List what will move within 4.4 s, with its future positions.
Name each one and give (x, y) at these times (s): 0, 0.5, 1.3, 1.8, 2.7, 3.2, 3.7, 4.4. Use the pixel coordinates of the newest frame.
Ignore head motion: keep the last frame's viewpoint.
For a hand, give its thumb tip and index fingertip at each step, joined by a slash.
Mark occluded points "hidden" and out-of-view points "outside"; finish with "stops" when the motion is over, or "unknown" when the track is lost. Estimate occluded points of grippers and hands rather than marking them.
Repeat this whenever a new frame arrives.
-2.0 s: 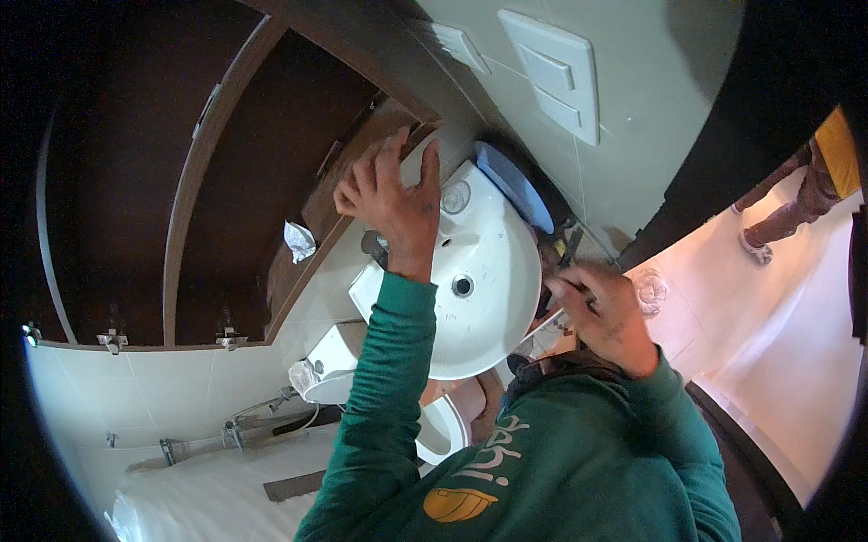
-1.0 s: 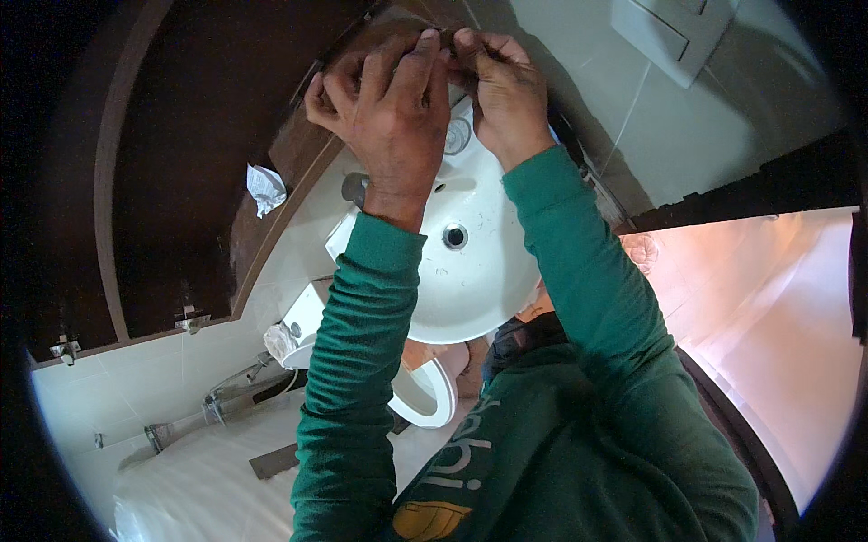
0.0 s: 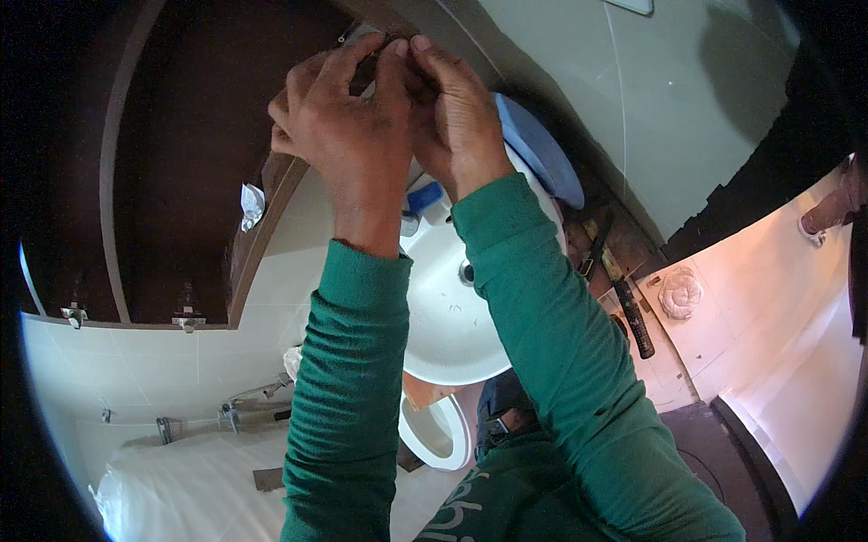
claw hammer with yellow and black handle: (616, 275) (616, 275) (616, 275) (616, 275) (616, 275) (616, 275) (622, 279) (631, 315)
left hand: (395, 56)/(382, 46) (387, 83)/(378, 59) (385, 66)/(378, 44) (400, 34)/(384, 43) (324, 89)/(313, 79) (597, 301)/(602, 283) (597, 269)/(589, 248) (598, 278)/(591, 254)
right hand: (425, 43)/(418, 42) (419, 41)/(415, 46) (425, 37)/(426, 42) (429, 47)/(424, 47) (588, 218)/(592, 204) (616, 278)/(634, 263) (623, 299)/(635, 282) (625, 331)/(641, 315)

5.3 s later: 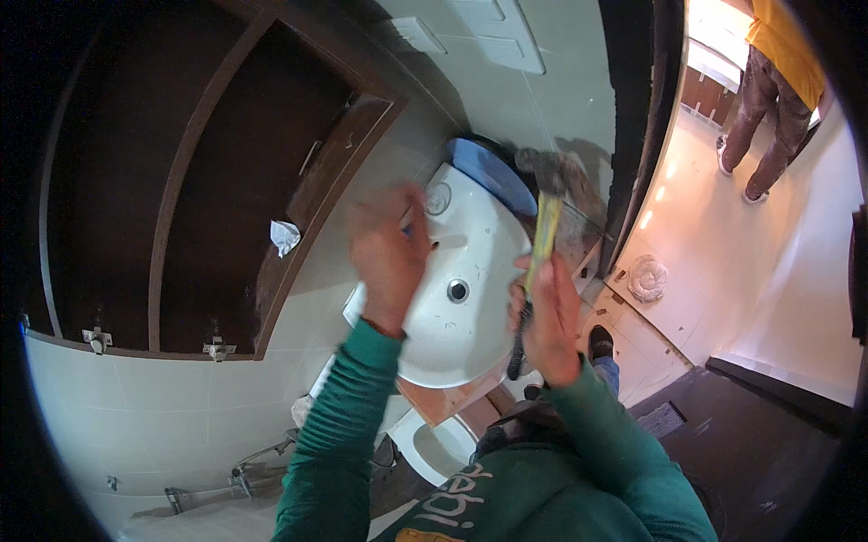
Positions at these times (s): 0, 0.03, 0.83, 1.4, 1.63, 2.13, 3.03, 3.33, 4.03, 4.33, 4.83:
claw hammer with yellow and black handle: (541, 249) (530, 243) (427, 180) (423, 180) (472, 201) (465, 218) (434, 177) (437, 178) (429, 177) (436, 174) (480, 205)
left hand: (419, 208)/(412, 193) (403, 194)/(392, 175) (375, 145)/(366, 120) (380, 139)/(366, 117) (405, 108)/(373, 105) (404, 99)/(377, 106) (380, 121)/(380, 102) (379, 120)/(381, 101) (383, 120)/(385, 101) (388, 116)/(381, 104) (401, 104)/(378, 109)
right hand: (542, 267)/(518, 272) (529, 252)/(505, 263) (430, 175)/(418, 200) (429, 169)/(416, 202) (486, 187)/(463, 217) (468, 220)/(448, 240) (436, 170)/(423, 196) (434, 169)/(421, 199) (429, 169)/(426, 193) (438, 168)/(434, 195) (476, 207)/(473, 231)

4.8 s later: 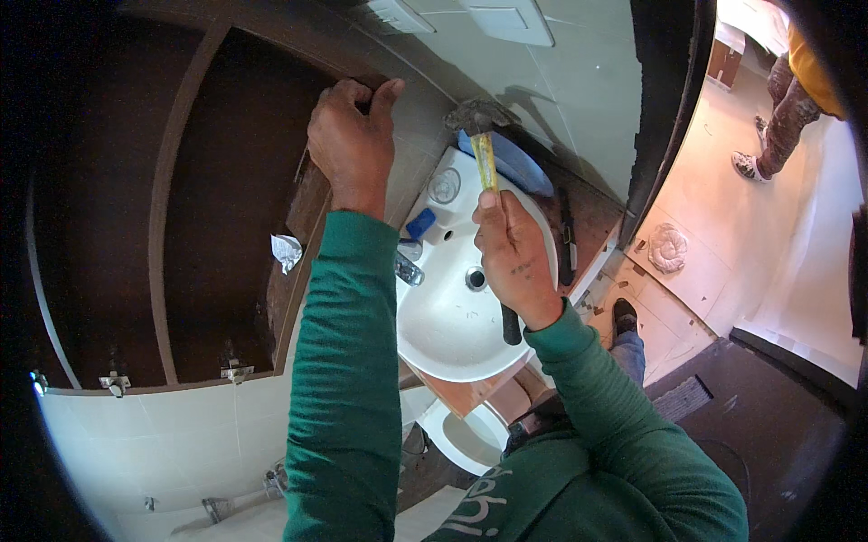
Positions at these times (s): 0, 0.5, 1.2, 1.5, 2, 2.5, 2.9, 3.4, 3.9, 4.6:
claw hammer with yellow and black handle: (491, 201) (603, 260) (623, 241) (624, 245) (641, 244) (626, 255) (637, 257) (632, 260) (616, 251) (623, 246)
left hand: (392, 94)/(368, 102) (408, 138)/(362, 107) (453, 163)/(472, 186) (387, 80)/(420, 104) (438, 128)/(447, 139) (397, 87)/(421, 93) (469, 126)/(474, 135) (588, 273)/(573, 247) (581, 269)/(579, 268) (587, 267)/(584, 261)
right hand: (486, 199)/(485, 223) (602, 287)/(611, 283) (617, 263)/(627, 262) (626, 268)/(633, 266) (645, 263)/(649, 259) (637, 274)/(642, 267) (643, 275)/(648, 265) (645, 275)/(647, 260) (628, 269)/(624, 248) (632, 266)/(630, 244)

